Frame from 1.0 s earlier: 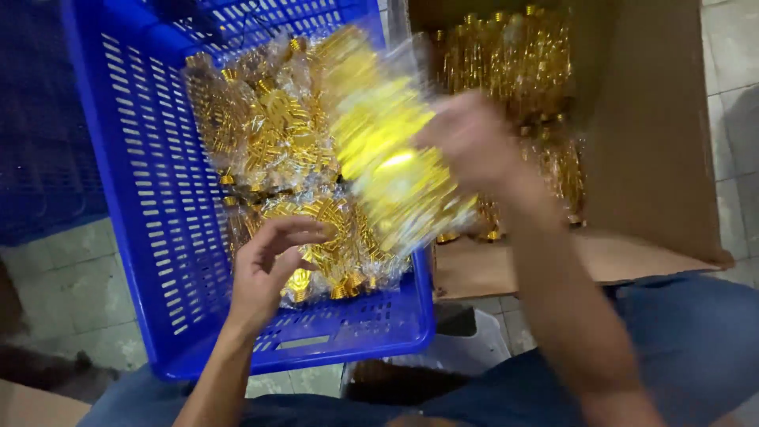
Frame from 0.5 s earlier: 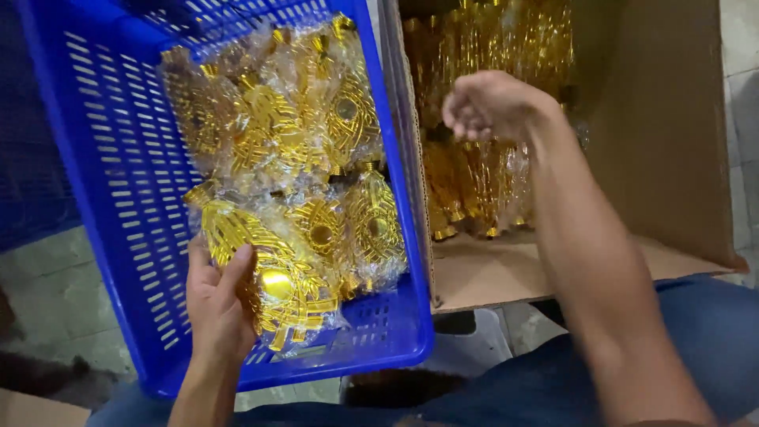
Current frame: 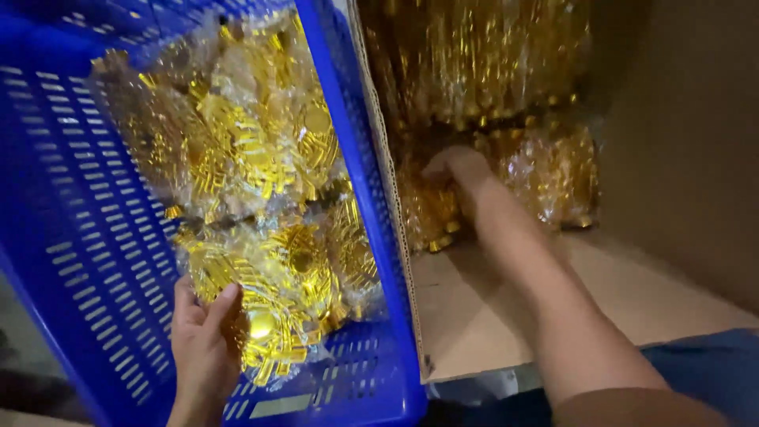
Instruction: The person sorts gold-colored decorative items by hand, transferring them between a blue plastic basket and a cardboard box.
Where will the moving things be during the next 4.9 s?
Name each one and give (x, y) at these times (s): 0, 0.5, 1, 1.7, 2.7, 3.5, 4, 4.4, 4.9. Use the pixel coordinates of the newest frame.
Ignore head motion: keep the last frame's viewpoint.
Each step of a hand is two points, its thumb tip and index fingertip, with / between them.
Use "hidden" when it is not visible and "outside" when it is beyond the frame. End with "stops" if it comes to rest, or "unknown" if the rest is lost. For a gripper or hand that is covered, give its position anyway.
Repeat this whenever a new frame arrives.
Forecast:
gold ornament in clear wrap: (253, 308) (258, 301) (331, 291) (343, 256) stops
gold ornament in clear wrap: (439, 199) (459, 179) (497, 253) (250, 309) (245, 305) (284, 286) (284, 286) hidden hidden
gold ornament in clear wrap: hidden hidden hidden hidden (486, 190) (493, 193) (303, 354) (284, 305) (276, 284)
gold ornament in clear wrap: hidden hidden hidden hidden hidden hidden (416, 234) (416, 234) (424, 203)
left hand: (231, 291)/(216, 264) (234, 300)/(213, 266) (252, 342)/(246, 278) (220, 304)/(181, 263) (298, 289)/(295, 262) (297, 286)/(302, 272) (296, 361)/(306, 335) (285, 323)/(228, 273) (276, 286)/(233, 260)
right hand: (430, 169)/(428, 169) (477, 144)/(466, 125) (549, 254)/(519, 193) (392, 300)/(380, 269) (460, 160)/(463, 153) (487, 161)/(492, 156) (322, 393)/(314, 383) (422, 169)/(430, 165) (408, 196)/(423, 187)

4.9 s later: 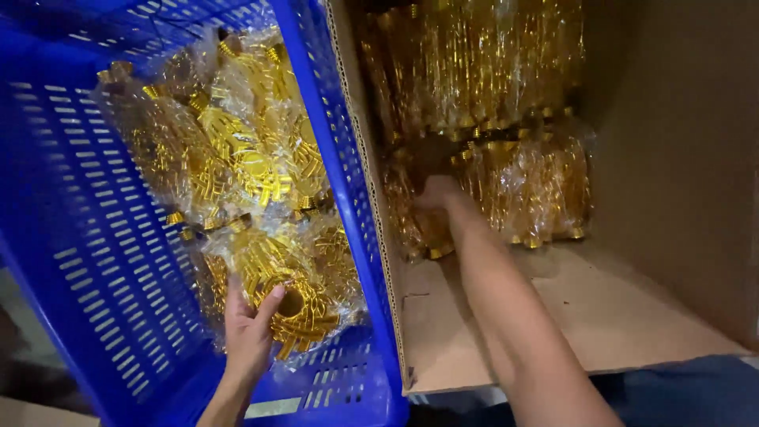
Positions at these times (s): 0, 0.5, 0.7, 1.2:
gold ornament in clear wrap: (280, 288) (275, 298) (293, 326) (220, 347)
gold ornament in clear wrap: (432, 216) (467, 200) (431, 315) outside
left hand: (279, 290)/(240, 263) (282, 306)/(230, 276) (285, 331)/(245, 292) (289, 362)/(258, 306)
right hand: (417, 207)/(432, 199) (460, 160)/(470, 147) (469, 179)/(466, 122) outside

